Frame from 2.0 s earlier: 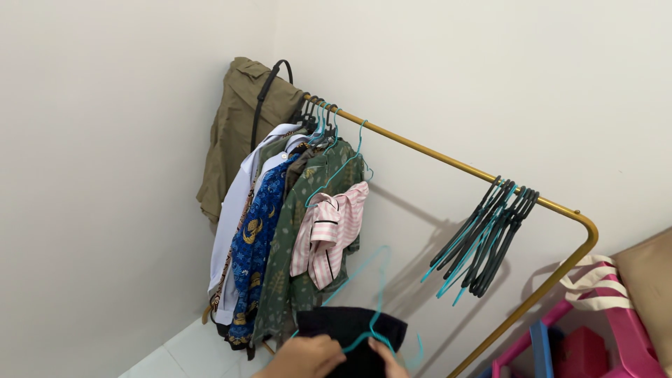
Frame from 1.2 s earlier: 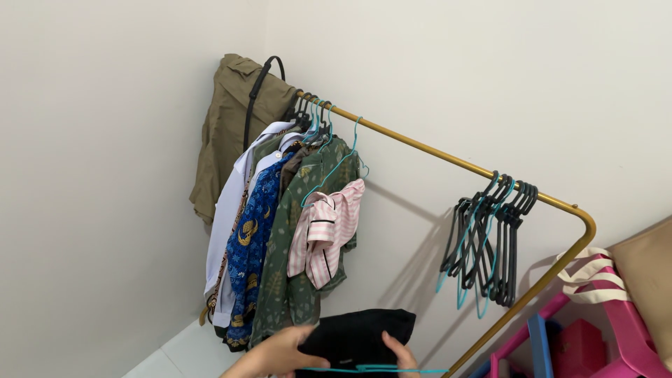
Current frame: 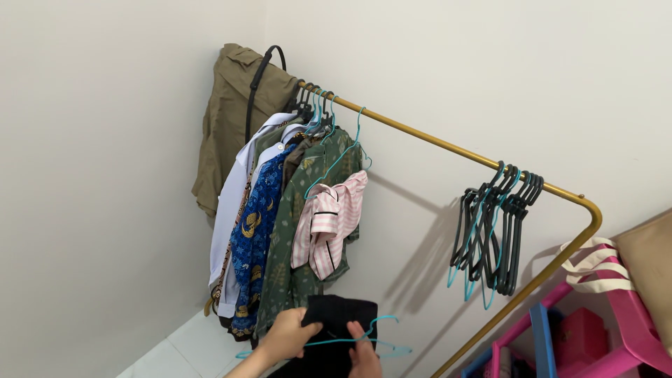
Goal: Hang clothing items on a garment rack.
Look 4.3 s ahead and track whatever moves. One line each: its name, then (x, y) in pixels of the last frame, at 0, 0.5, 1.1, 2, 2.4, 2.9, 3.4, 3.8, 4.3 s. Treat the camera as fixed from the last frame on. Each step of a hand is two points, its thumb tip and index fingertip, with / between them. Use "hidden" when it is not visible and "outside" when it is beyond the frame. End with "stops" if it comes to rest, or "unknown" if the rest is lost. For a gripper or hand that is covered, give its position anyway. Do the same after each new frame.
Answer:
black garment: (336, 338) (348, 334) (352, 300) (339, 361) (344, 360) (325, 357) (347, 354) (361, 317) (349, 265)
teal wire hanger: (331, 345) (391, 356) (390, 376) (376, 338) (372, 342) (362, 345) (362, 320) (353, 269) (369, 191)
left hand: (322, 326)/(317, 328) (333, 329)/(333, 322) (332, 264)/(340, 253) (280, 373)/(279, 362) (339, 352)/(338, 341) (339, 308)/(335, 305) (339, 369)/(344, 355) (342, 308)/(344, 299) (357, 214)/(358, 215)
right hand: (368, 335)/(369, 321) (401, 330)/(398, 351) (381, 350)/(386, 367) (381, 321)/(392, 342) (374, 326)/(388, 349) (369, 334)/(382, 359) (368, 284)/(370, 295) (375, 240)/(361, 229) (379, 177)/(369, 168)

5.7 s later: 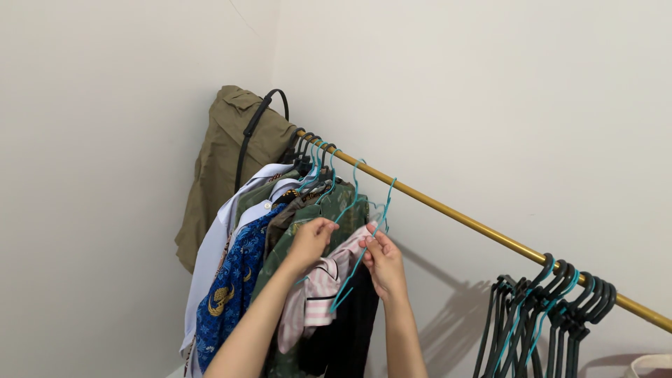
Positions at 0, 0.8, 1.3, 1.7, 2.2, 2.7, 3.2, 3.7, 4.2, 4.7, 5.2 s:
black garment: (349, 325) outside stops
teal wire hanger: (338, 220) (299, 332) outside outside outside outside outside outside outside outside outside
pink striped pajama shorts: (320, 289) (257, 367) outside outside outside outside outside outside (342, 339) outside outside
left hand: (332, 225)/(335, 226) outside/(318, 372) (233, 372)/(216, 342) (240, 365)/(234, 369) outside/(260, 369) (207, 335)/(216, 329) (226, 372)/(252, 336) outside outside outside (253, 343)/(244, 314)
right hand: (369, 238)/(367, 227) (302, 300)/(287, 286) outside outside outside outside outside outside outside outside outside

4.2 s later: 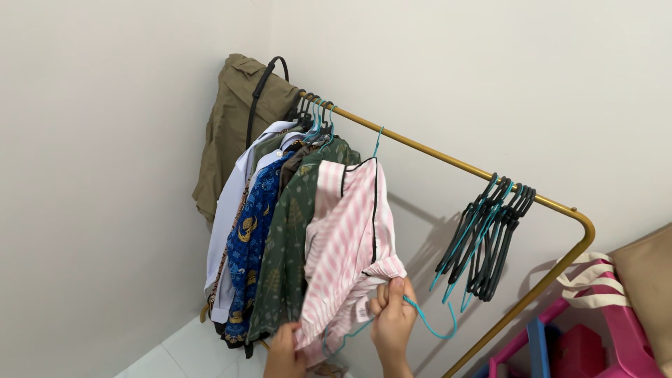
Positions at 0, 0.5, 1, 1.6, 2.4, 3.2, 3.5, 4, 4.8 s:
teal wire hanger: (376, 149) (376, 149) (376, 149) (376, 149) (376, 149) (376, 149) (376, 149) (376, 149) (352, 176)
teal wire hanger: (373, 305) (344, 306) (356, 305) (351, 309) (351, 326) (352, 329) (336, 294) (302, 317) (389, 244)
pink striped pajama shorts: (346, 252) (318, 307) (303, 306) (309, 330) (316, 351) (315, 352) (312, 343) (253, 346) (370, 292)
left hand: (294, 350)/(298, 319) (294, 306)/(292, 292) (283, 247)/(275, 228) (285, 277)/(280, 265) (322, 300)/(317, 293) (315, 330)/(318, 316) (287, 300)/(288, 300) (248, 311)/(248, 311) (332, 202)/(335, 196)
right hand: (396, 279)/(388, 293) (356, 282)/(349, 292) (375, 286)/(367, 295) (366, 297)/(352, 303) (365, 312)/(355, 323) (363, 313)/(358, 328) (371, 309)/(374, 289) (345, 347)/(339, 323) (378, 278)/(371, 275)

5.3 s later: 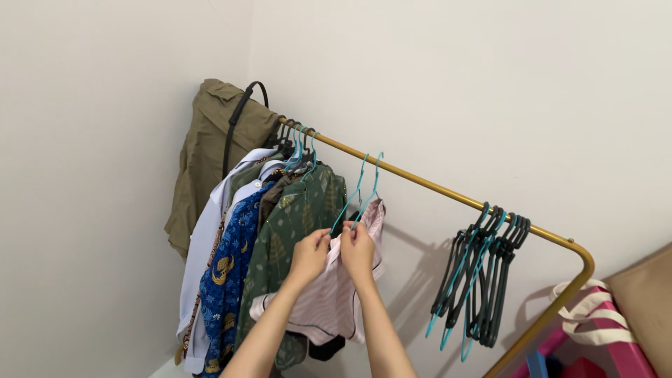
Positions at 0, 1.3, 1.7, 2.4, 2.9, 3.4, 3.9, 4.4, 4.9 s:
black garment: (328, 341) (321, 355) hidden hidden hidden hidden hidden hidden hidden
pink striped pajama shorts: (328, 289) (320, 272) hidden hidden hidden hidden hidden hidden hidden
left hand: (327, 237)/(329, 231) outside outside unknown
right hand: (346, 227)/(346, 224) outside outside unknown

